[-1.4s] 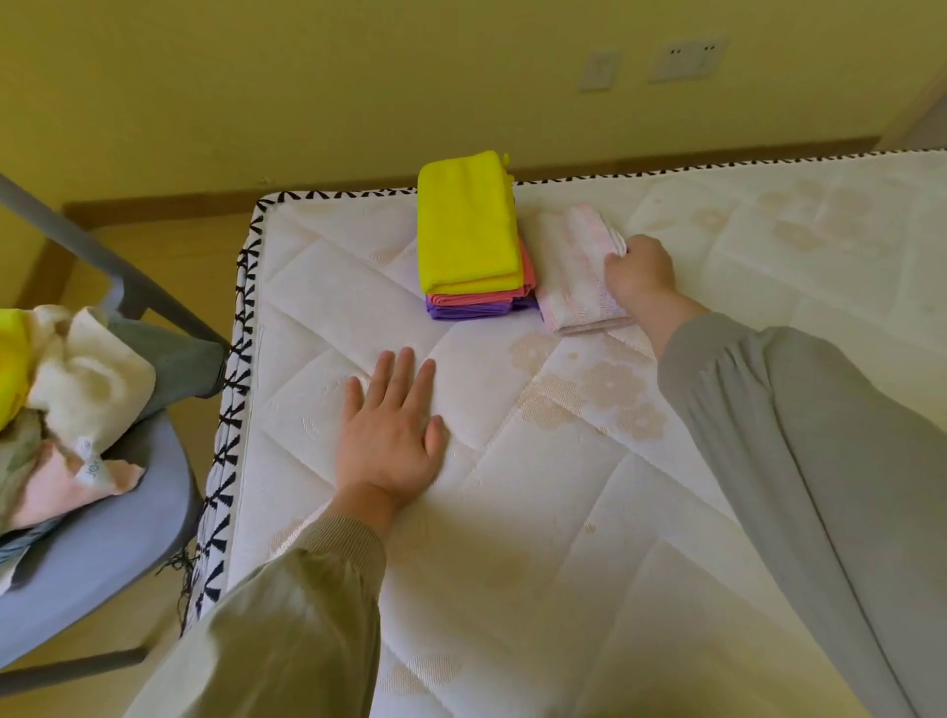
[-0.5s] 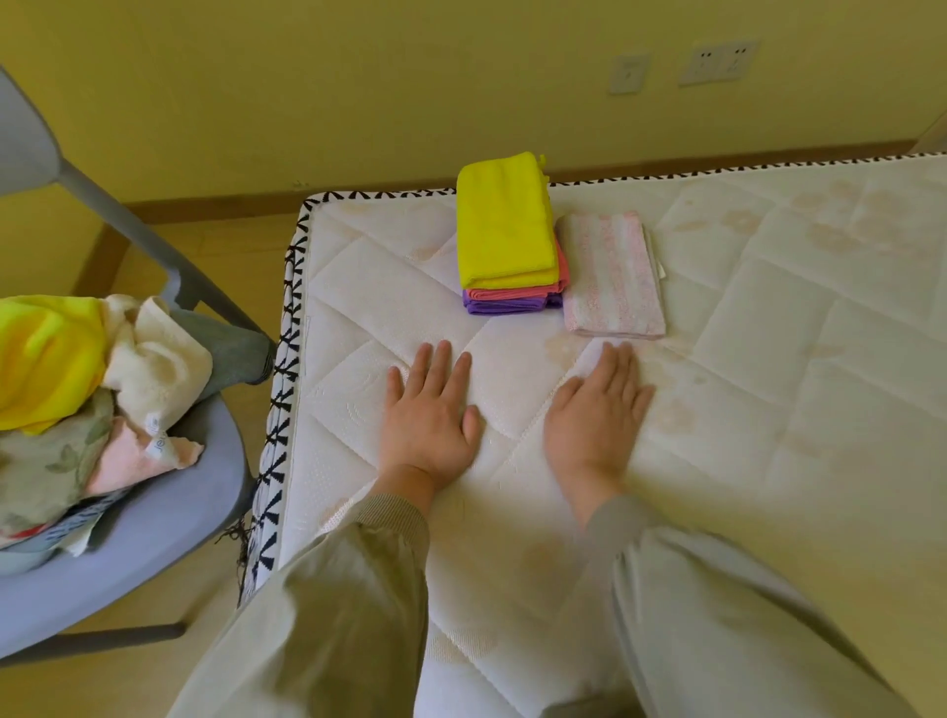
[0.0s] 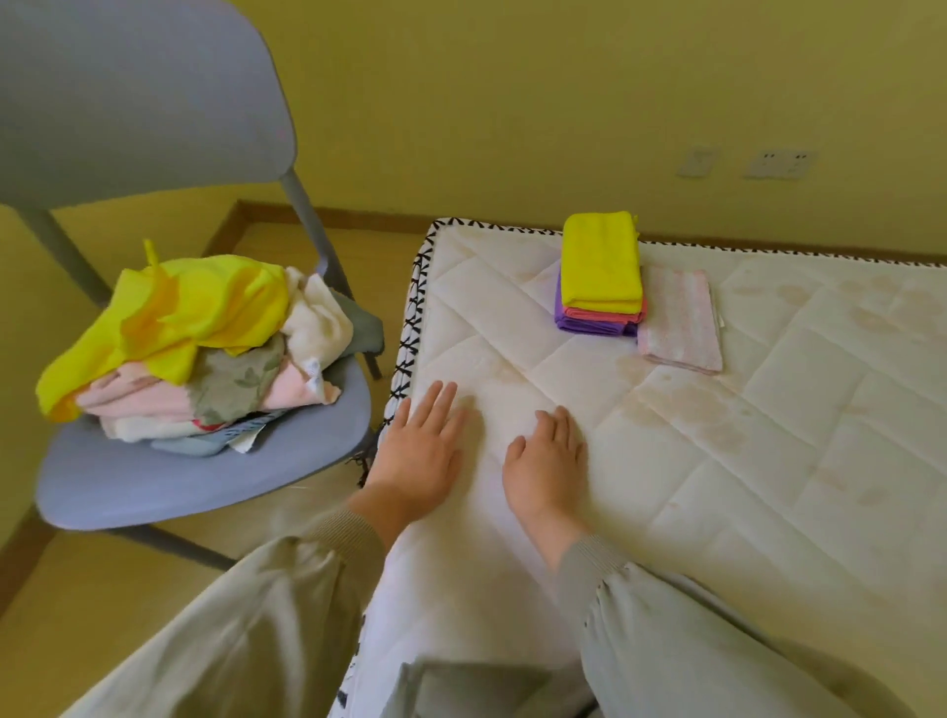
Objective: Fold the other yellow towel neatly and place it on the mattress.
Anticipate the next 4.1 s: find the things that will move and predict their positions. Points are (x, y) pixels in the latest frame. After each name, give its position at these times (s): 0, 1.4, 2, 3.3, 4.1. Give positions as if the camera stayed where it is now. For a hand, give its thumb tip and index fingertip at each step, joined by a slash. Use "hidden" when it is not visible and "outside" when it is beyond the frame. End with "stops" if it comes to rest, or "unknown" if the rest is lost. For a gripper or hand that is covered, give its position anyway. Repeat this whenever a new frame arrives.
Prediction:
yellow towel: (207, 301) (235, 290) (211, 276) (382, 298) (316, 286)
left hand: (460, 439)/(463, 393) (134, 294)/(111, 245) outside unknown
right hand: (523, 435)/(542, 408) (280, 358)/(298, 339) (126, 186)/(201, 106) unknown

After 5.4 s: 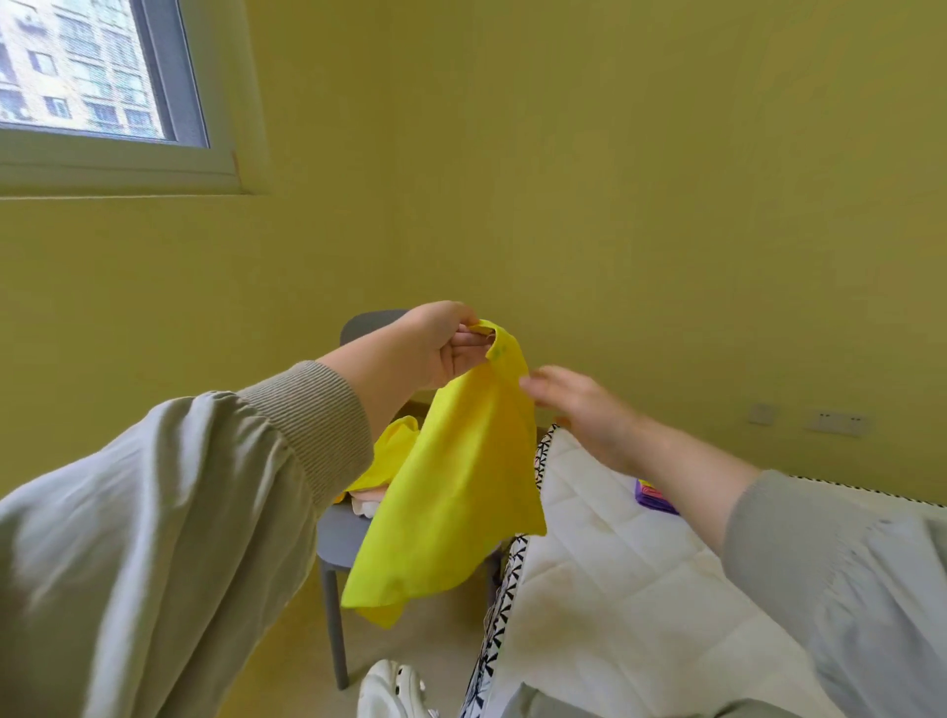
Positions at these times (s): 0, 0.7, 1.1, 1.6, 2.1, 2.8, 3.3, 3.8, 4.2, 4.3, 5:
yellow towel: (462, 474) (559, 471) (545, 485) (501, 482) (486, 489) (494, 472) (525, 467) (569, 464) (600, 542) (605, 553) (585, 580)
left hand: (474, 330)/(483, 338) (453, 378)/(475, 360) (497, 385)/(511, 366) (498, 376)/(496, 379) (493, 381)/(498, 378) (509, 331)/(504, 350) (454, 298)/(452, 326) (503, 336)/(477, 350) (514, 384)/(496, 407) (513, 405)/(497, 425) (515, 453)/(514, 457)
right hand: (507, 379)/(506, 379) (529, 320)/(524, 334) (524, 330)/(517, 338) (513, 357)/(510, 359) (554, 392)/(542, 388) (572, 426)/(556, 431) (649, 382)/(633, 375) (700, 333)/(718, 361) (694, 390)/(712, 409) (688, 418)/(704, 435) (664, 468)/(658, 476)

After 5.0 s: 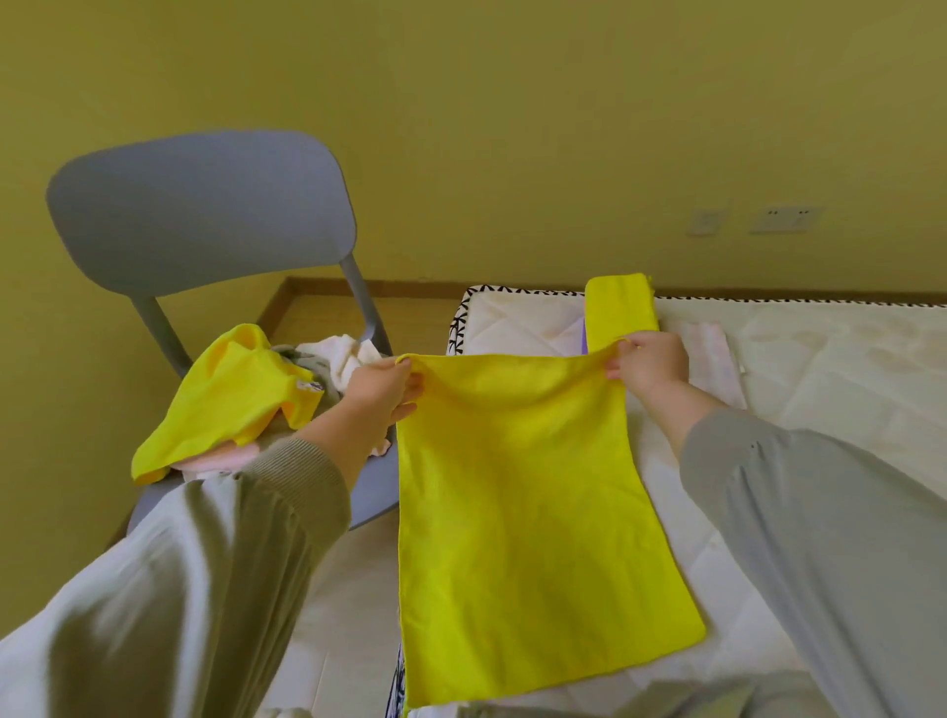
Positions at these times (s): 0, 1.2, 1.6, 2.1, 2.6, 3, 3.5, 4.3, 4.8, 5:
left hand: (407, 364)/(409, 365) (405, 545)/(420, 542) (406, 566)/(390, 547) (421, 555)/(389, 512) (488, 492)/(480, 450) (493, 498)/(483, 453) (492, 498)/(483, 453) (539, 525)/(526, 477) (513, 468)/(514, 408) (540, 452)/(551, 408)
right hand: (625, 342)/(616, 352) (661, 548)/(665, 557) (656, 561)/(666, 566) (677, 540)/(688, 529) (547, 493)/(556, 449) (530, 479)/(533, 444) (523, 490)/(528, 449) (642, 467)/(646, 482) (570, 445)/(562, 437) (561, 451)/(559, 443)

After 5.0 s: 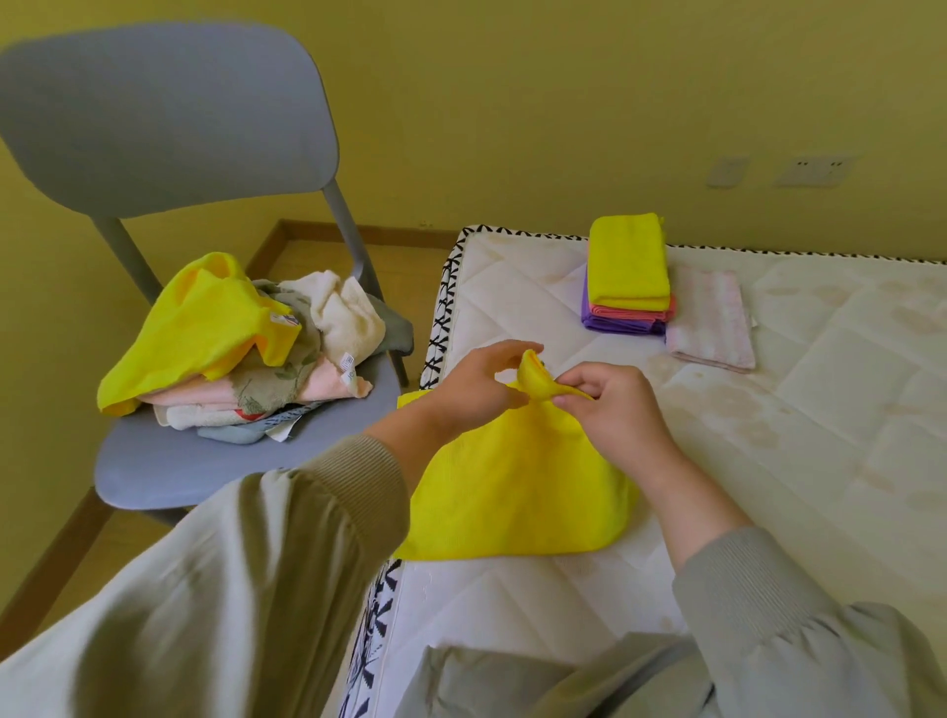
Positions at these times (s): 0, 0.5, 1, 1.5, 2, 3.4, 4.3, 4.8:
yellow towel: (521, 477) (498, 460) (511, 389) (551, 483) (531, 464) (530, 471) (520, 472) (531, 476)
left hand: (527, 397)/(543, 351) (501, 345)/(483, 350) (454, 255)/(414, 287) (440, 280)/(417, 310) (435, 354)/(436, 348) (441, 503)/(464, 502) (483, 444)/(485, 401) (489, 464)/(487, 415)
right hand: (550, 397)/(548, 387) (582, 434)/(609, 441) (615, 288)/(630, 292) (645, 288)/(651, 311) (619, 344)/(621, 362) (603, 497)/(618, 503) (551, 443)/(552, 396) (581, 440)/(598, 401)

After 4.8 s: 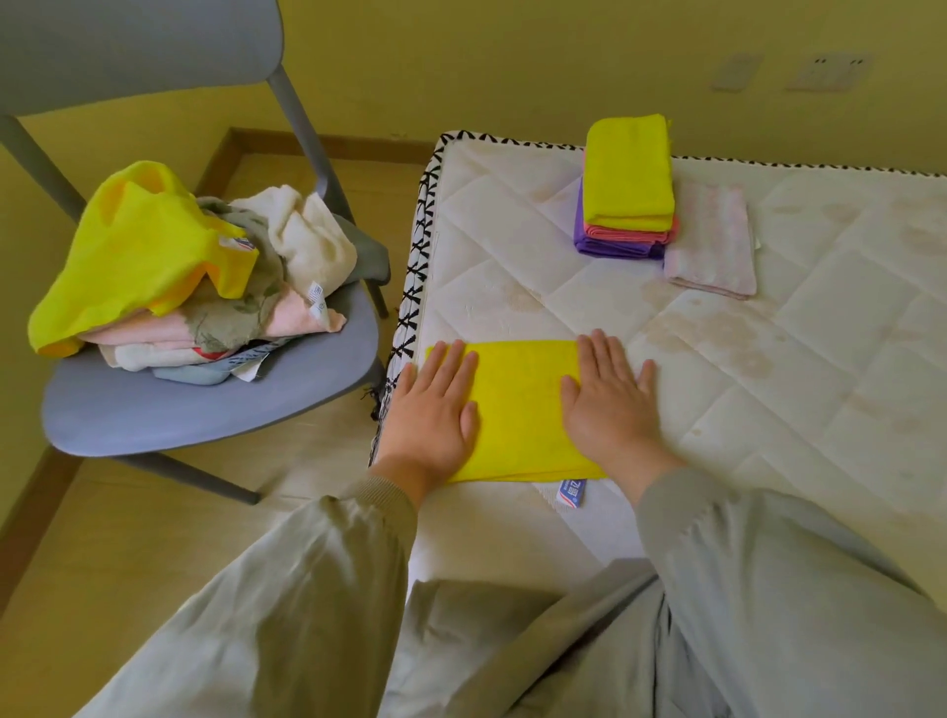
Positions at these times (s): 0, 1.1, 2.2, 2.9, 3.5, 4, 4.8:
yellow towel: (518, 410) (516, 412) (507, 415) (507, 398) (509, 424) (507, 435) (502, 441)
left hand: (474, 400)/(471, 348) (474, 367)/(458, 334) (460, 386)/(441, 392) (450, 385)/(446, 368) (437, 396)/(449, 393) (445, 381)/(422, 388) (432, 440)/(421, 370)
right hand: (570, 373)/(589, 332) (580, 448)/(614, 445) (549, 395)/(571, 400) (558, 389)/(559, 373) (564, 388)/(545, 380) (552, 405)/(580, 415) (540, 451)/(568, 431)

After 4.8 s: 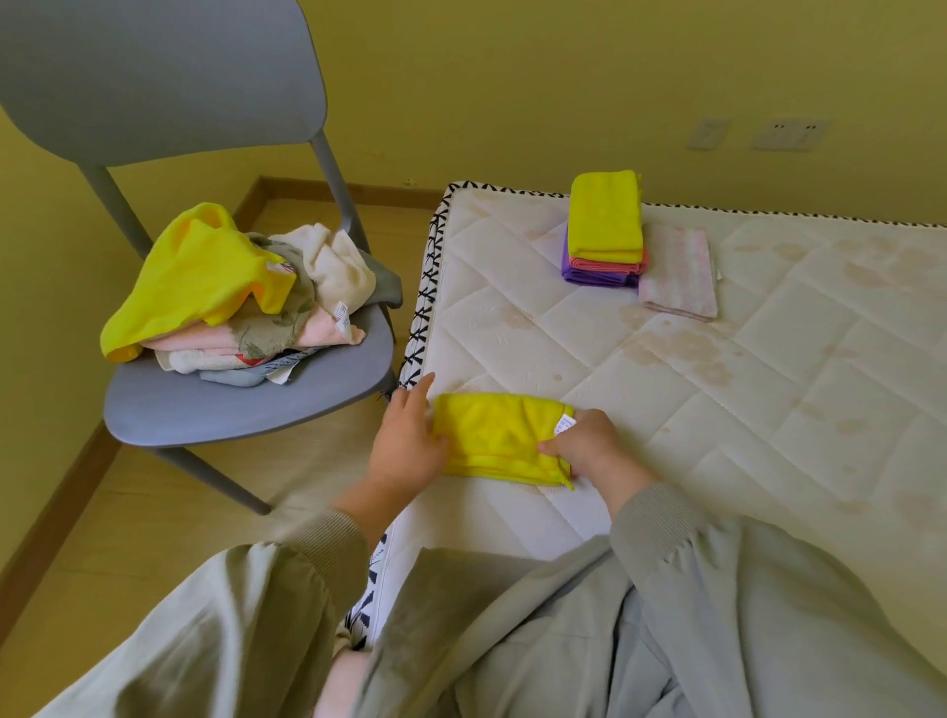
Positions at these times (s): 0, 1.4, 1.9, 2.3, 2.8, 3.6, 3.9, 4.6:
yellow towel: (500, 437) (513, 438) (503, 435) (502, 428) (519, 409) (657, 232) (708, 176) (685, 248)
left hand: (440, 432)/(431, 374) (482, 483)/(492, 429) (446, 481)/(478, 433) (450, 460)/(477, 436) (472, 348)/(466, 335) (547, 345)/(543, 310) stops
right hand: (532, 446)/(558, 432) (536, 426)/(533, 423) (533, 450)/(536, 413) (529, 455)/(532, 438) (557, 393)/(544, 384) (671, 256)/(673, 228) (720, 210)/(725, 188) (715, 250)/(737, 238)

